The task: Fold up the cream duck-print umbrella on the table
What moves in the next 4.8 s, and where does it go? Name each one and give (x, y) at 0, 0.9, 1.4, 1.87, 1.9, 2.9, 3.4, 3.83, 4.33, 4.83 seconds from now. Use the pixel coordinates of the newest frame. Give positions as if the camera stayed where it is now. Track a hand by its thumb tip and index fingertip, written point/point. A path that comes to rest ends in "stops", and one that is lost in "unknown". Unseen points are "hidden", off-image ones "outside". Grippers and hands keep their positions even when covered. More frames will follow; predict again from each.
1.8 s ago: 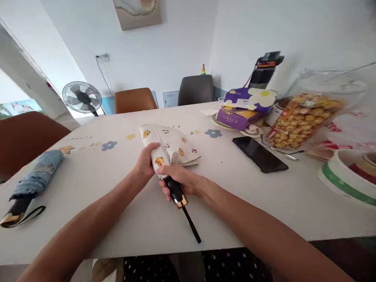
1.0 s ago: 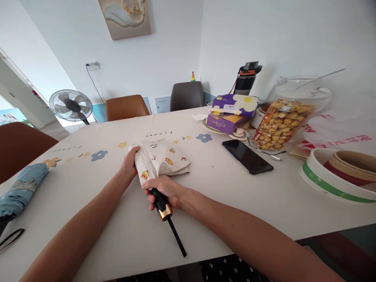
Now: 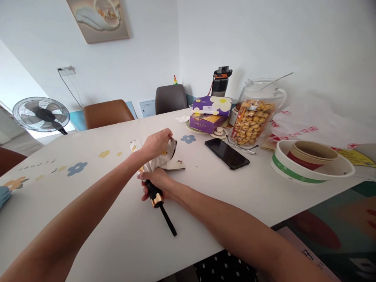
cream duck-print umbrella: (152, 165) (153, 154) (151, 160) (142, 169) (142, 169) (146, 169) (145, 165) (141, 167) (135, 164) (133, 178)
left hand: (168, 139)/(173, 138) (117, 152)/(119, 150) (119, 158)/(120, 152) (115, 148)/(113, 157) (115, 148)/(113, 157) (131, 157)/(134, 157) (136, 155)/(135, 151) (134, 148)/(134, 147) (125, 143)/(133, 142) unknown
right hand: (139, 177)/(143, 177) (156, 149)/(153, 162) (145, 171)/(153, 170) (133, 186)/(141, 183) (133, 186)/(141, 183) (141, 184)/(146, 180) (142, 180)/(145, 179) (137, 192)/(140, 187) (124, 186)/(125, 181) (122, 197)/(127, 198)

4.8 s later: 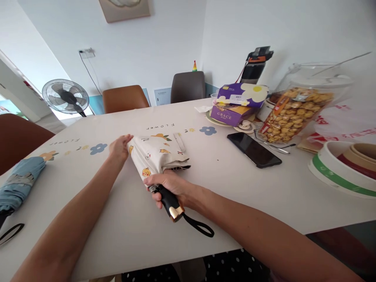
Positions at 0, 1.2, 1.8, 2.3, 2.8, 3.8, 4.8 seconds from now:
cream duck-print umbrella: (155, 164) (163, 160) (160, 155) (165, 149) (171, 149) (155, 157) (159, 154)
right hand: (145, 181)/(148, 182) (148, 174)/(154, 175) (148, 171)/(153, 170) (168, 144)/(164, 160) (162, 156)/(169, 160) (148, 174)/(157, 174) (154, 176)/(156, 175)

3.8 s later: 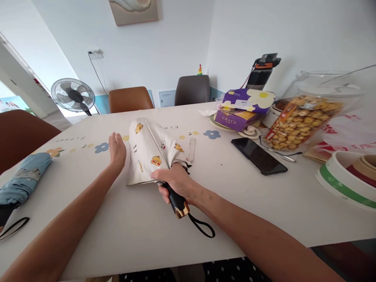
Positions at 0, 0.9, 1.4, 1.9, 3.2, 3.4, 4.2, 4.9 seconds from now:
cream duck-print umbrella: (160, 159) (164, 156) (158, 156) (157, 168) (168, 162) (170, 162) (166, 158) (165, 158)
left hand: (120, 133)/(118, 127) (158, 141)/(161, 141) (154, 141)/(161, 143) (131, 141)/(124, 141) (194, 154)/(196, 160) (195, 140)/(198, 144) (118, 154)/(119, 150) (117, 158)/(119, 161)
right hand: (152, 176)/(162, 176) (158, 178)/(160, 177) (150, 175)/(149, 170) (145, 182)/(151, 185) (155, 170)/(160, 172) (155, 169)/(160, 171) (160, 159)/(160, 169) (158, 172)/(164, 173)

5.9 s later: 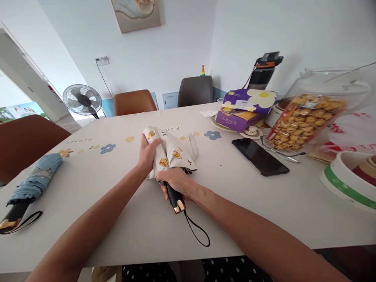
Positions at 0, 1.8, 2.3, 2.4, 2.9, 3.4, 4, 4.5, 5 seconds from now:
cream duck-print umbrella: (166, 159) (142, 165) (164, 160) (161, 166) (158, 166) (156, 174) (159, 171) (160, 167) (155, 169)
right hand: (158, 179)/(161, 177) (140, 193)/(144, 198) (155, 175)/(160, 176) (149, 183)/(155, 184) (149, 170)/(146, 172) (143, 185)/(145, 187) (145, 180)/(149, 184) (147, 179)/(150, 181) (150, 168)/(152, 176)

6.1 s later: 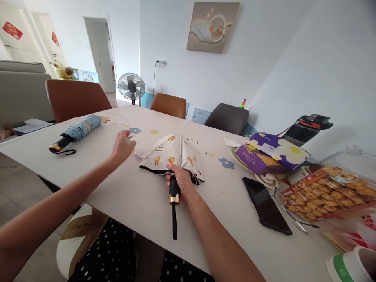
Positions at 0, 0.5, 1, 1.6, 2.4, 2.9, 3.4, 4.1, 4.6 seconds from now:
cream duck-print umbrella: (175, 160) (175, 158) (179, 157) (173, 156) (171, 154) (168, 157) (159, 159) (172, 155) (173, 153)
left hand: (137, 143)/(134, 136) (162, 140)/(162, 134) (184, 148)/(178, 139) (175, 144)/(172, 141) (172, 135)/(180, 141) (167, 133)/(173, 139) unknown
right hand: (167, 165)/(170, 168) (169, 163)/(171, 166) (168, 166)/(169, 171) (163, 165)/(164, 167) (163, 165)/(165, 173) (160, 165)/(163, 171) (158, 168)/(160, 181) (175, 158)/(166, 164) (168, 160)/(167, 172)

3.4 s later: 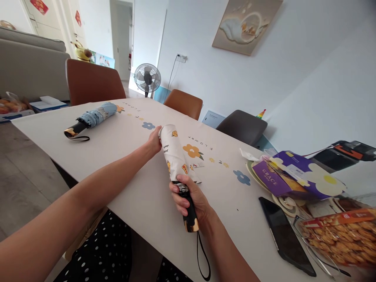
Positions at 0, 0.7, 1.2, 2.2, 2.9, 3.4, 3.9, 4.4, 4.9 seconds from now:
cream duck-print umbrella: (177, 164) (190, 161) (194, 160) (183, 166) (191, 173) (196, 171) (191, 169) (189, 167) (184, 165)
right hand: (176, 175)/(177, 189) (195, 167)/(185, 172) (187, 167)/(184, 180) (171, 177)/(171, 178) (180, 173)/(179, 177) (180, 171)/(179, 176) (183, 169)/(182, 173) (189, 165)/(182, 174) (177, 175)/(180, 179)

